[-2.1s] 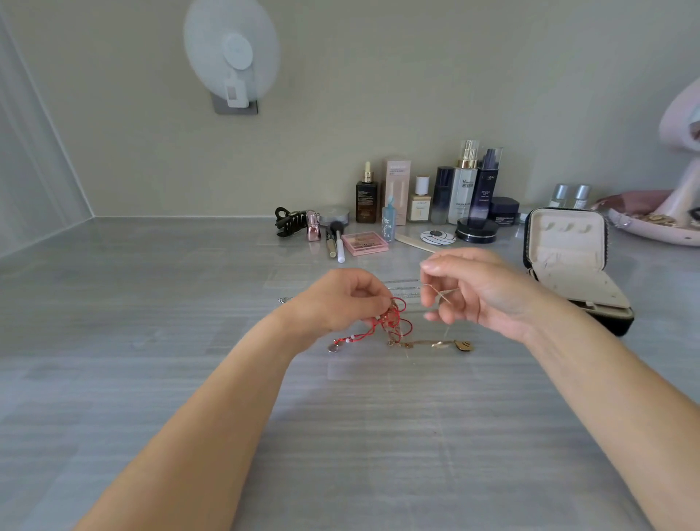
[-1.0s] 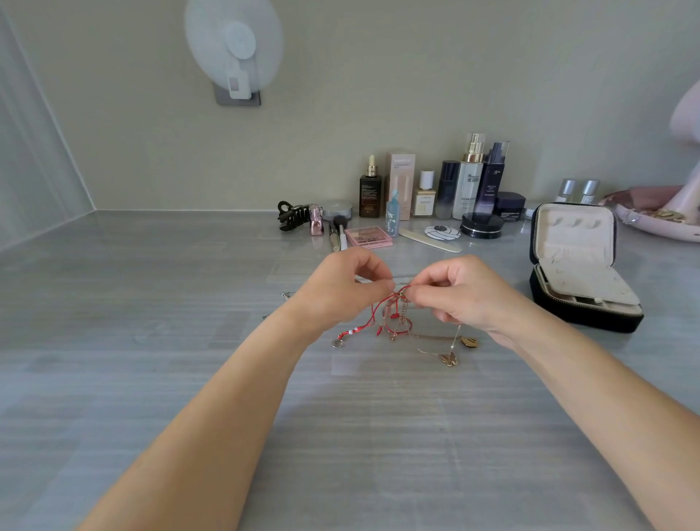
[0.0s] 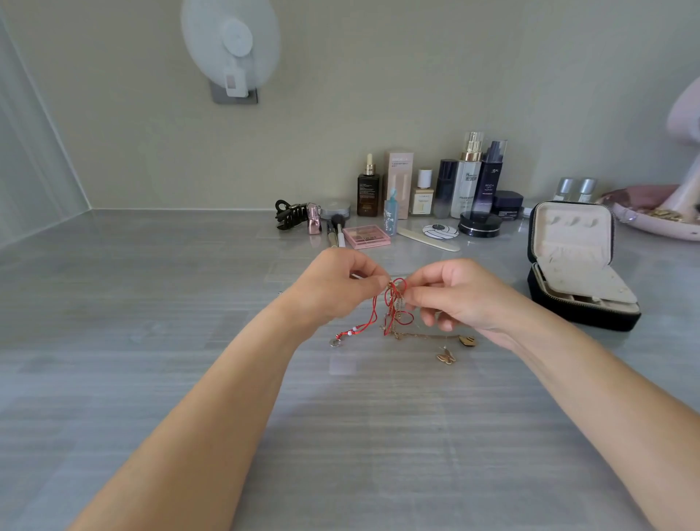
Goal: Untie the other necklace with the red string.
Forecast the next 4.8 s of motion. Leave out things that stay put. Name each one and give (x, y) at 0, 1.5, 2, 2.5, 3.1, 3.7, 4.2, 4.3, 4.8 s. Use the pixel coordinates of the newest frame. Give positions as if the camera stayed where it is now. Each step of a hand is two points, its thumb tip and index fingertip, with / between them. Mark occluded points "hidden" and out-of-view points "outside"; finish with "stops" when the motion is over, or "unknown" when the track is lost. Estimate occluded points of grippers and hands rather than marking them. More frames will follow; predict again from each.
left hand: (387, 276)/(389, 281) (386, 289)/(391, 289) (390, 284)/(391, 296) (375, 279)/(378, 276) (387, 287)/(392, 291) (402, 294)/(400, 292) (387, 289)/(387, 286) (383, 291)/(385, 286) (386, 285)/(394, 283)
right hand: (398, 298)/(396, 299) (402, 278)/(404, 281) (389, 300)/(399, 300) (397, 290)/(395, 298) (396, 294)/(397, 296) (402, 284)/(401, 292) (409, 283)/(409, 289) (410, 283)/(412, 289) (419, 274)/(421, 279)

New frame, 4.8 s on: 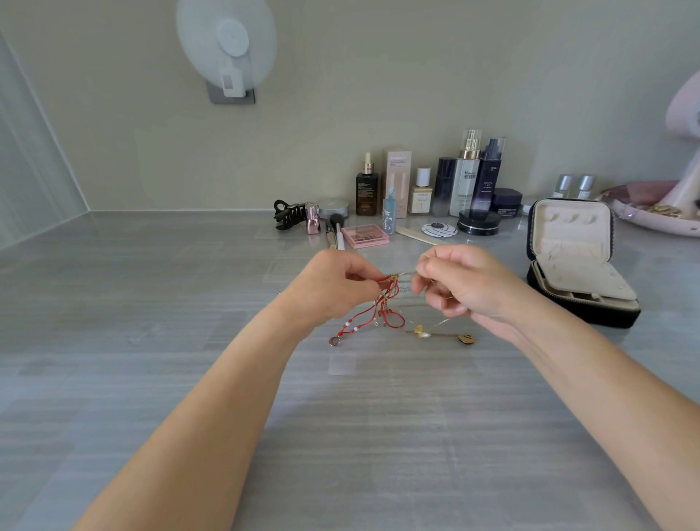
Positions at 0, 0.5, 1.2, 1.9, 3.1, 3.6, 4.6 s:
tangle of red string and gold chain necklaces: (384, 301) (394, 312) (389, 310) (392, 313) (395, 314) (392, 310) (390, 308)
left hand: (385, 284)/(393, 282) (398, 293)/(404, 287) (389, 282)/(391, 283) (386, 288)/(388, 291) (395, 294)/(396, 293) (387, 286)/(389, 289) (382, 286)/(382, 289)
right hand: (418, 272)/(420, 278) (415, 273)/(415, 278) (406, 284)/(404, 282) (397, 296)/(406, 296) (399, 290)/(403, 292) (402, 292)/(404, 293) (406, 286)/(407, 287)

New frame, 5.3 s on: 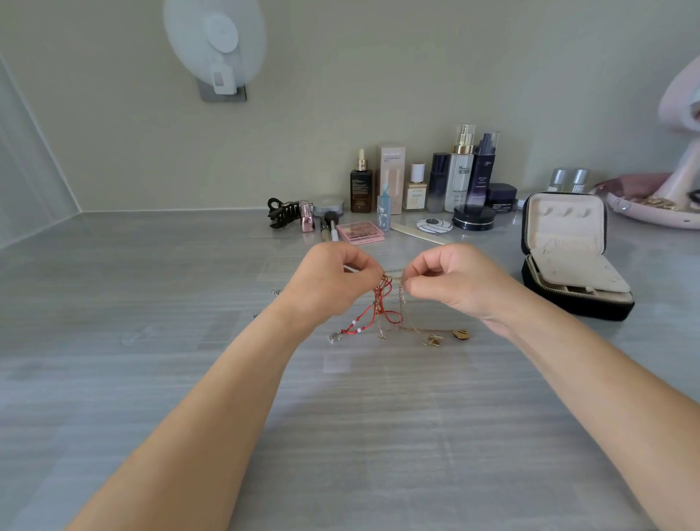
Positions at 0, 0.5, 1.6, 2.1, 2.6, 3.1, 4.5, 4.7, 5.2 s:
tangle of red string and gold chain necklaces: (380, 302) (380, 299) (391, 290) (396, 297) (390, 294) (383, 294) stops
left hand: (380, 268)/(382, 277) (377, 262)/(380, 267) (362, 243)/(369, 247) (402, 262)/(396, 269) (385, 254)/(388, 263) (376, 256)/(384, 263) (379, 256)/(387, 265) (382, 260)/(390, 269) (384, 260)/(389, 270)
right hand: (399, 287)/(398, 286) (392, 281)/(388, 280) (399, 271)/(398, 272) (400, 269)/(397, 273) (395, 264)/(391, 271) (388, 267)/(393, 271) (381, 273)/(383, 277) (382, 275)/(389, 278) (395, 262)/(399, 272)

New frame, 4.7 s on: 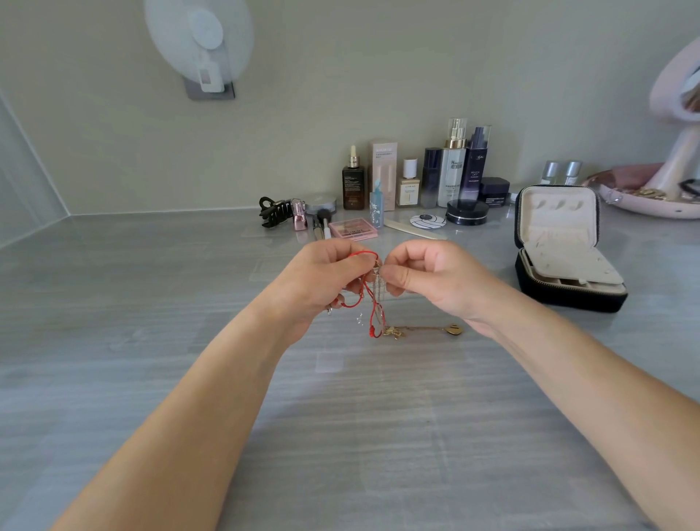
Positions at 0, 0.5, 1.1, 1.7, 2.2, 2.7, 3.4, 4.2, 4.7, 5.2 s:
left hand: (373, 257)/(381, 266) (375, 257)/(380, 267) (371, 257)/(376, 265) (377, 257)/(385, 250) (367, 250)/(373, 256) (374, 255)/(378, 252) (374, 257)/(376, 256) (380, 253)/(381, 257) (372, 252)/(372, 267) (375, 244)/(378, 260)
right hand: (374, 273)/(380, 275) (387, 258)/(390, 269) (387, 271)/(388, 273) (373, 272)/(374, 273) (380, 275)/(381, 278) (373, 273)/(372, 269) (371, 276)/(377, 275) (381, 262)/(386, 259) (373, 271)/(381, 267) (386, 257)/(389, 262)

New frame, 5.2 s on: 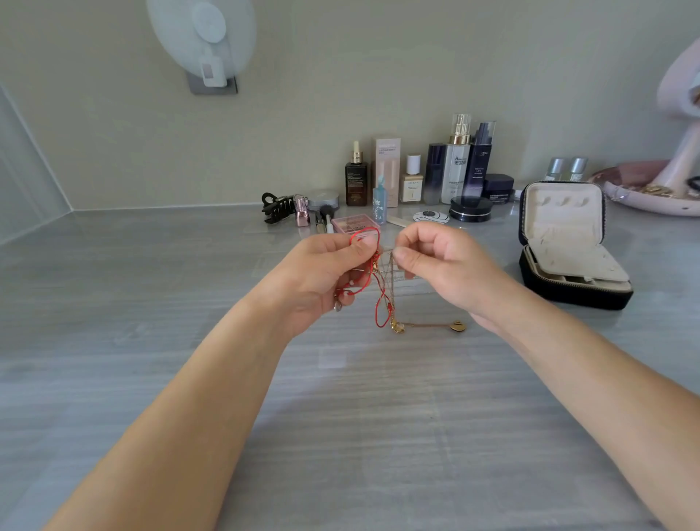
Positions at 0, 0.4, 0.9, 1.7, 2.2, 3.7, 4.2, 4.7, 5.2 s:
tangle of red string and gold chain necklaces: (378, 278) (369, 273) (354, 269) (355, 273) (353, 305) (363, 315) stops
left hand: (379, 239)/(382, 256) (369, 238)/(376, 246) (354, 237)/(359, 244) (351, 232)/(355, 236) (350, 276)/(361, 258) (400, 257)/(406, 253) (391, 254)/(402, 263) (399, 260)/(401, 260) (391, 253)/(398, 264)
right hand: (389, 252)/(393, 257) (380, 263)/(379, 275) (384, 267)/(381, 275) (378, 330)/(382, 325) (410, 257)/(405, 256) (399, 264)/(386, 237) (395, 256)/(384, 239) (400, 243)/(391, 226) (403, 243)/(392, 238)

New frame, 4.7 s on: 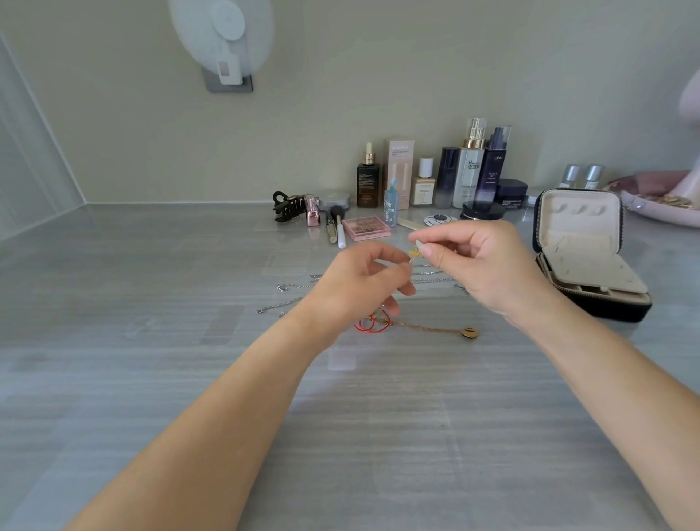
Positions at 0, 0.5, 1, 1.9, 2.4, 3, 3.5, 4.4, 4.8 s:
tangle of red string and gold chain necklaces: (375, 322) (374, 318) (353, 305) (367, 319) (379, 295) (405, 297) (393, 292) (389, 291) (386, 288)
left hand: (412, 264)/(415, 264) (405, 257)/(412, 267) (358, 237)/(363, 258) (389, 299)/(393, 278) (374, 255)/(384, 257) (390, 229)/(407, 274) (396, 261)/(403, 266) (400, 261)/(401, 255) (385, 256)/(377, 259)
right hand: (415, 246)/(406, 229) (418, 247)/(408, 242) (441, 259)/(422, 260) (399, 280)/(390, 279) (398, 277)/(399, 285) (412, 257)/(408, 264) (408, 256)/(410, 262) (395, 266)/(395, 273) (401, 263)/(402, 275)

